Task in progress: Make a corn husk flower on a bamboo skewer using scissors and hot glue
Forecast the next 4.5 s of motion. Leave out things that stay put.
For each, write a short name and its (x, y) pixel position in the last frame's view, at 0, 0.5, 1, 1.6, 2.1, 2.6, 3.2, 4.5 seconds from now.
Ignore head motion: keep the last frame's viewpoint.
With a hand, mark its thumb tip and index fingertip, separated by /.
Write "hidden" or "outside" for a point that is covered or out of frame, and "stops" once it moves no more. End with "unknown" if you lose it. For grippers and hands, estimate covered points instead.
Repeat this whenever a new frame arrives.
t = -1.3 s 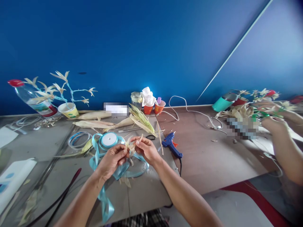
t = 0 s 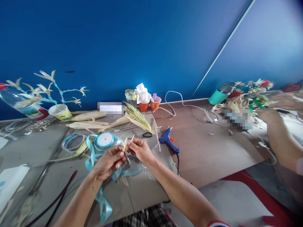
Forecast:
small corn husk flower: (125, 146) (124, 144) (114, 141) (112, 141) (112, 141) (110, 139) stops
blue hot glue gun: (168, 139) (168, 139) (168, 139) (164, 141) (184, 135) (158, 143) (116, 157) (121, 154)
left hand: (125, 153)/(123, 152) (123, 151)/(121, 151) (114, 146)/(112, 147) (112, 147)/(110, 150) (112, 147)/(110, 149) (111, 145)/(109, 148) stops
right hand: (127, 142)/(129, 149) (131, 139)/(129, 148) (148, 134)/(146, 135) (168, 147)/(169, 138) (174, 139)/(174, 134) unknown

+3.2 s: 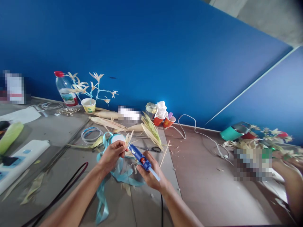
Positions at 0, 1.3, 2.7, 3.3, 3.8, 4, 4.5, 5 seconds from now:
blue hot glue gun: (141, 158) (142, 158) (144, 156) (146, 156) (145, 157) (144, 157) (146, 156) (158, 150)
right hand: (139, 165)/(140, 162) (139, 166)/(140, 163) (139, 165)/(140, 161) (140, 165)/(140, 160) (139, 166)/(140, 160) (140, 166)/(140, 160) (141, 166)/(141, 160) (154, 157)/(154, 150)

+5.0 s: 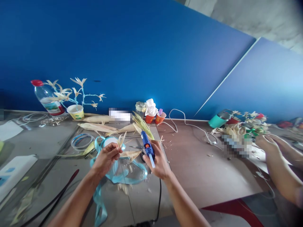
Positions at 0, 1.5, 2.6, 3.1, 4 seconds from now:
blue hot glue gun: (148, 147) (165, 159) stops
left hand: (121, 148)/(118, 149) (126, 151)/(123, 153) (123, 150)/(124, 154) (122, 150)/(123, 153) (125, 152)/(122, 153)
right hand: (146, 155)/(146, 147) (125, 150)/(126, 150) (125, 149)/(127, 149) (127, 150)/(125, 151) (125, 150)/(125, 154)

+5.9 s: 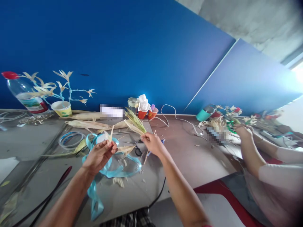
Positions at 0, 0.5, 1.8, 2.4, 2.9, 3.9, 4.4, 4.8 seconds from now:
small corn husk flower: (110, 137) (114, 141) (111, 140) (118, 142) (121, 147) (118, 152) (119, 151) (121, 153)
left hand: (113, 143)/(113, 146) (115, 147)/(114, 151) (112, 146)/(111, 150) (117, 146)/(115, 151) (121, 149)/(117, 154) (119, 152)/(113, 158) (120, 152)/(113, 159) (121, 156)/(117, 160)
right hand: (143, 138)/(140, 139) (151, 140)/(153, 134) (127, 141)/(120, 136) (124, 141)/(120, 146) (123, 144)/(125, 153) (139, 129)/(134, 146) (122, 144)/(127, 157) (122, 147)/(132, 158)

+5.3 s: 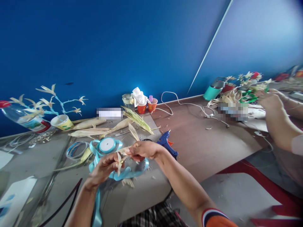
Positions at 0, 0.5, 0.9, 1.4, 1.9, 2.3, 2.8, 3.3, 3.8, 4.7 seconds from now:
small corn husk flower: (120, 161) (114, 156) (109, 144) (108, 142) (105, 141) (109, 137) (99, 138) (102, 136) (106, 135) (103, 137)
tapered dried corn husk piece: (128, 150) (128, 150) (128, 150) (128, 150) (128, 150) (128, 150) (128, 150) (128, 150) (128, 150) (122, 149)
left hand: (119, 163)/(117, 167) (114, 161)/(116, 164) (110, 149)/(114, 151) (111, 145)/(112, 150) (109, 146)/(108, 152) (108, 147)/(112, 144) (106, 145)/(106, 146) unknown
right hand: (124, 151)/(138, 160) (140, 128)/(141, 143) (134, 134)/(138, 125) (116, 160)/(118, 164) (114, 162)/(117, 167) (116, 156)/(120, 162) (127, 148)/(121, 149) (130, 141)/(126, 143) (149, 131)/(150, 126) (130, 146)/(129, 148)

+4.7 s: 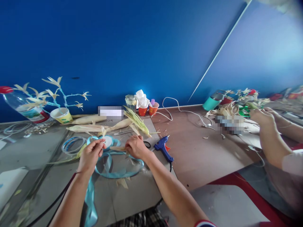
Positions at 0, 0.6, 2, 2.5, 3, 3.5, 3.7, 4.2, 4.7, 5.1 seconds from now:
small corn husk flower: (103, 134) (108, 137) (104, 140) (105, 139) (104, 140) (104, 139) (103, 139) (94, 141) (103, 139) (106, 139)
black-handled scissors: (146, 144) (146, 144) (146, 144) (135, 155) (135, 153) (110, 154) (112, 148) (112, 169) (112, 161) (114, 158)
tapered dried corn husk piece: (119, 149) (121, 139) (109, 148) (111, 150) (108, 149) (107, 147) (107, 145) (99, 141) (109, 140) (113, 139)
left hand: (104, 142)/(105, 140) (107, 144)/(108, 144) (103, 142)/(103, 144) (104, 143)/(106, 145) (103, 143)/(104, 145) (103, 142)/(103, 145) (102, 142)/(102, 145) (95, 141)/(93, 143) (103, 142)/(102, 143) (106, 142)/(105, 143)
right hand: (128, 147)/(126, 148) (127, 140)/(124, 140) (147, 128)/(145, 125) (140, 149)/(141, 146) (140, 145)/(139, 142) (133, 143)/(133, 138) (132, 143)/(132, 137) (114, 174)/(114, 165) (115, 165)/(115, 161) (114, 165)/(116, 160)

